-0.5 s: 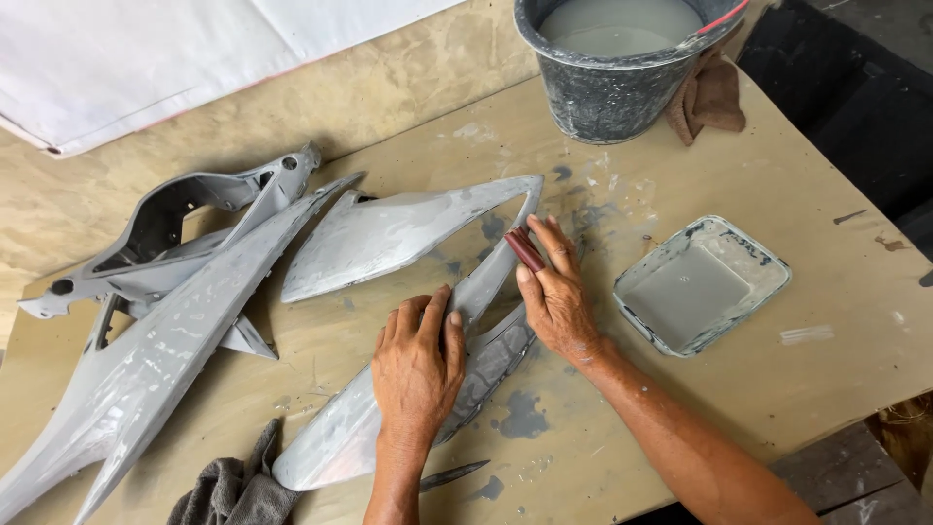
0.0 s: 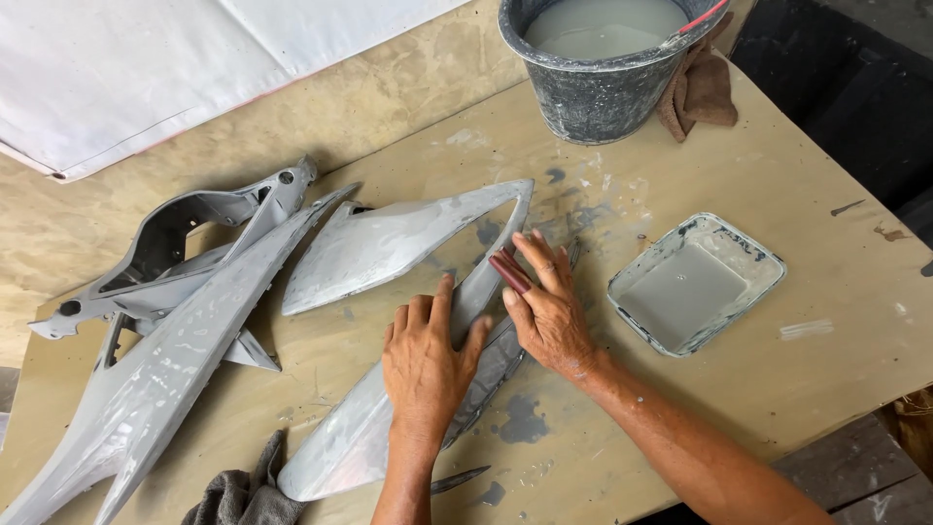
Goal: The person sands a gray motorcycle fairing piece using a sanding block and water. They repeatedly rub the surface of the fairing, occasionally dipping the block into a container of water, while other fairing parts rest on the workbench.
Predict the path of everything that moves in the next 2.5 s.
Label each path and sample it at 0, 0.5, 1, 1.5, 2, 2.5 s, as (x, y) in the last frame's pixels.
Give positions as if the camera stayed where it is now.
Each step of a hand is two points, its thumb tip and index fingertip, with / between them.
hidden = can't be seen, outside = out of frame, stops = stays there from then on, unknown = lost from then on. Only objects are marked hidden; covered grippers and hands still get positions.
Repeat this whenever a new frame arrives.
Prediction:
dark red sanding block: (510, 271) (514, 285) (533, 247) (535, 249) (532, 263) (533, 251)
left hand: (487, 320)/(446, 279) (476, 340)/(450, 297) stops
right hand: (507, 293)/(500, 265) (516, 298)/(509, 274) (532, 267)/(524, 246) (533, 269)/(528, 242) (532, 276)/(522, 254) (529, 273)/(520, 254)

